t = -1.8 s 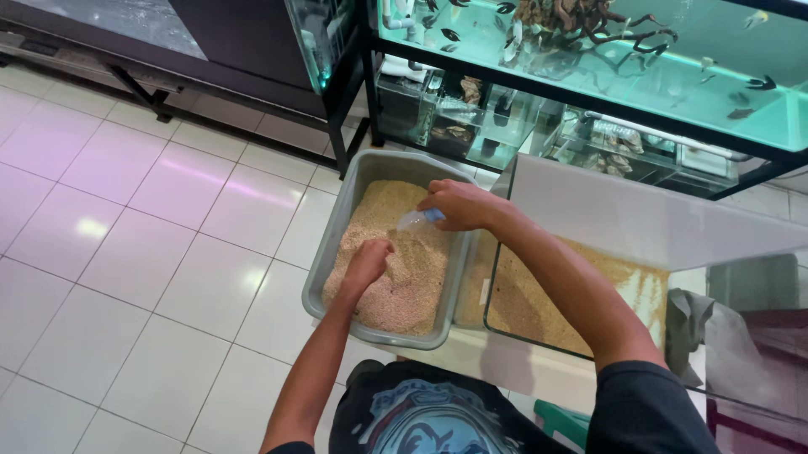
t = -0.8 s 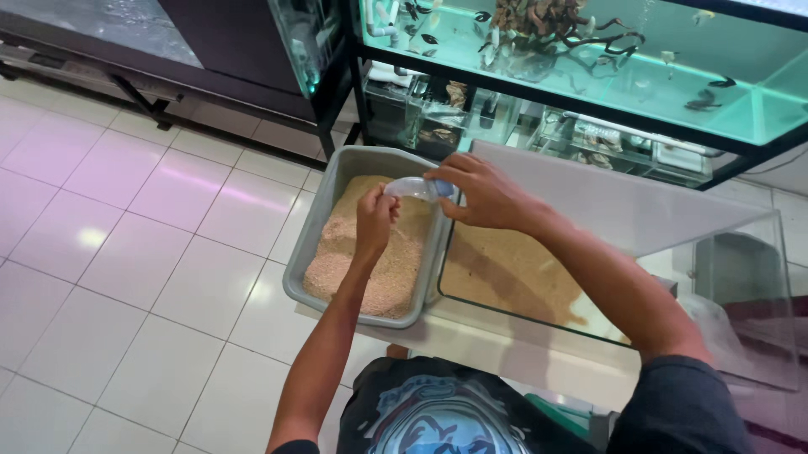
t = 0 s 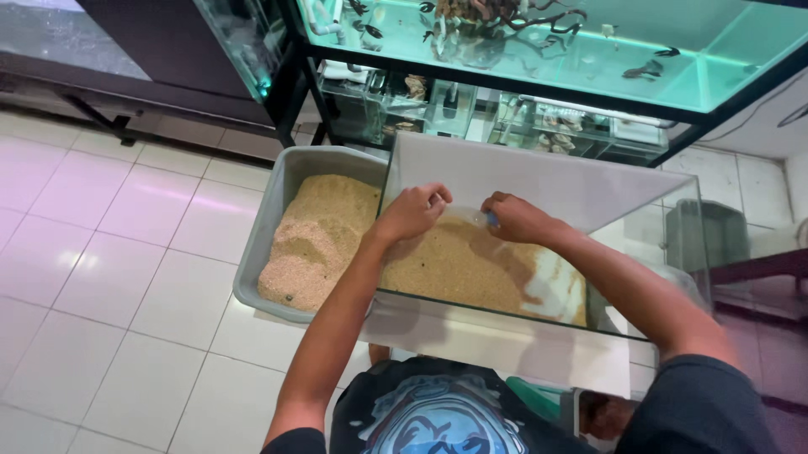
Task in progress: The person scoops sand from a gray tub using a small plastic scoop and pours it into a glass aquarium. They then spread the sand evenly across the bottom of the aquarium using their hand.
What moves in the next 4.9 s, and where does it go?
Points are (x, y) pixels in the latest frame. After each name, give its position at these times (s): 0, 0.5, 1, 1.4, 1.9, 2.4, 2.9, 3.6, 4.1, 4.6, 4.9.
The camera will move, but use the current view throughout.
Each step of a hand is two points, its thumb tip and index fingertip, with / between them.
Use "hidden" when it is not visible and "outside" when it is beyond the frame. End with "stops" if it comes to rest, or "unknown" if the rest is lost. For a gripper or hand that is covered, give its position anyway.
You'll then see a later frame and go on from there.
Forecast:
clear plastic scoop with blue handle: (472, 218) (438, 232) (411, 260) (425, 260) (446, 208) (344, 176) (288, 212) (283, 208) (399, 179) (464, 216) (448, 226)
left hand: (440, 204)/(449, 203) (435, 195)/(444, 195) (436, 191)/(442, 195) (434, 181)/(442, 194) (404, 158)/(435, 172) (289, 169)/(314, 165) (240, 208)/(252, 201) (255, 197)/(262, 190) (350, 158)/(350, 143) (452, 209)/(461, 203) (424, 211)/(430, 206)
right hand: (490, 229)/(484, 211) (438, 239)/(440, 229) (414, 257)/(414, 257) (439, 247)/(430, 258) (469, 197)/(446, 200) (364, 157)/(358, 174) (300, 206)/(309, 195) (307, 212)/(289, 196) (421, 175)/(410, 164) (471, 224)/(466, 212) (457, 235)/(456, 223)

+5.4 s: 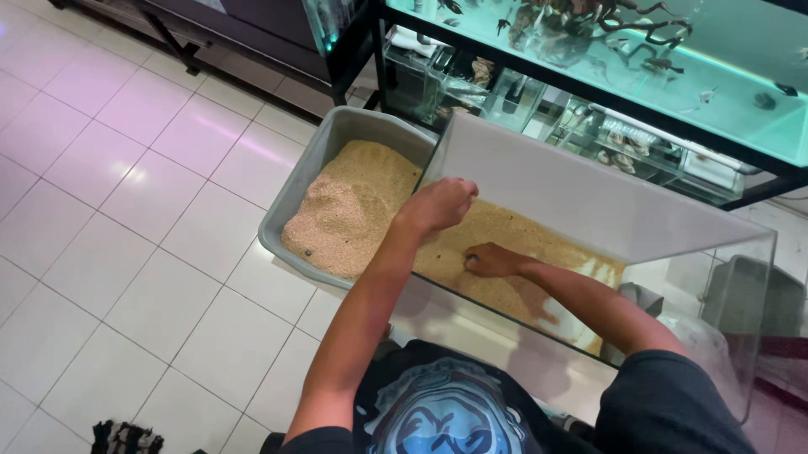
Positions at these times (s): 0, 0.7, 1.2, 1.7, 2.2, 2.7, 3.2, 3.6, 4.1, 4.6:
clear plastic scoop with blue handle: (460, 261) (488, 236) (469, 180) (360, 149) (318, 171) (333, 170) (397, 147) (489, 176) (509, 231) (478, 266)
left hand: (470, 199)/(474, 198) (482, 172)/(482, 191) (424, 132)/(451, 154) (301, 128)/(327, 137) (285, 166)/(300, 170) (304, 147)/(311, 142) (357, 114)/(377, 109) (470, 146)/(479, 142) (486, 196)/(495, 194) (483, 190)/(494, 186)
right hand: (463, 265)/(463, 260) (510, 224)/(490, 228) (497, 171)/(473, 166) (374, 134)/(375, 148) (335, 177)/(343, 172) (353, 180)/(339, 163) (418, 159)/(414, 135) (505, 194)/(502, 173) (521, 249)/(524, 235) (481, 276)/(483, 270)

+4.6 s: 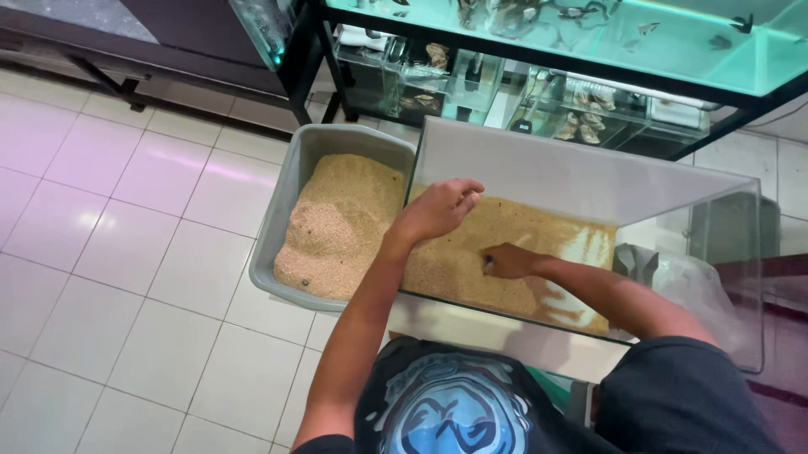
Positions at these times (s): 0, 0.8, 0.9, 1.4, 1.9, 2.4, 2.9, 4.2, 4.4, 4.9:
clear plastic scoop with blue handle: (478, 261) (481, 229) (483, 217) (413, 167) (327, 184) (330, 213) (332, 195) (474, 224) (446, 249) (437, 266)
left hand: (475, 197)/(484, 190) (468, 176)/(479, 180) (462, 169)/(478, 175) (358, 145)/(389, 142) (276, 189)/(295, 178) (296, 211)/(308, 203) (301, 195)/(309, 181) (475, 197)/(483, 185) stops
right hand: (483, 271)/(484, 263) (499, 211)/(480, 220) (505, 207)/(489, 215) (436, 150)/(417, 155) (335, 180)/(353, 175) (347, 209)/(353, 194) (352, 199)/(345, 180) (478, 237)/(477, 228) (453, 265)/(452, 254) (452, 258)/(444, 259)

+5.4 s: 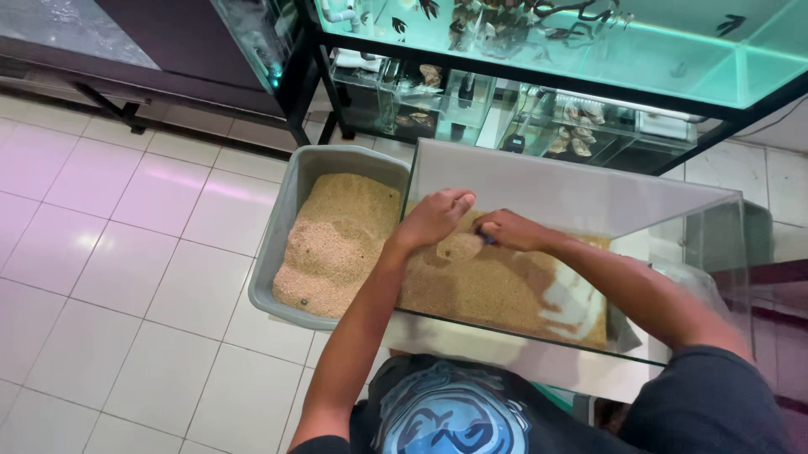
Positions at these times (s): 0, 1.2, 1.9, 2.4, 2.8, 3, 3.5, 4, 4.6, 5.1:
clear plastic scoop with blue handle: (465, 246) (332, 211) (352, 196) (455, 191) (461, 232) (457, 246) (435, 272) (463, 248) (433, 192) (347, 187)
left hand: (474, 197)/(480, 198) (283, 195)/(307, 187) (314, 189)/(329, 175) (416, 167)/(427, 158) (461, 189)/(468, 185) (461, 189)/(468, 185) (454, 184)/(466, 182) (440, 180)/(460, 183) (380, 167)/(415, 168) (276, 185)/(303, 173)
right hand: (482, 226)/(472, 238) (341, 206)/(354, 193) (367, 207)/(356, 186) (477, 183)/(466, 181) (468, 240)/(468, 229) (458, 254)/(458, 244) (449, 270)/(444, 273) (484, 232)/(462, 237) (459, 175)/(440, 179) (352, 163)/(356, 176)

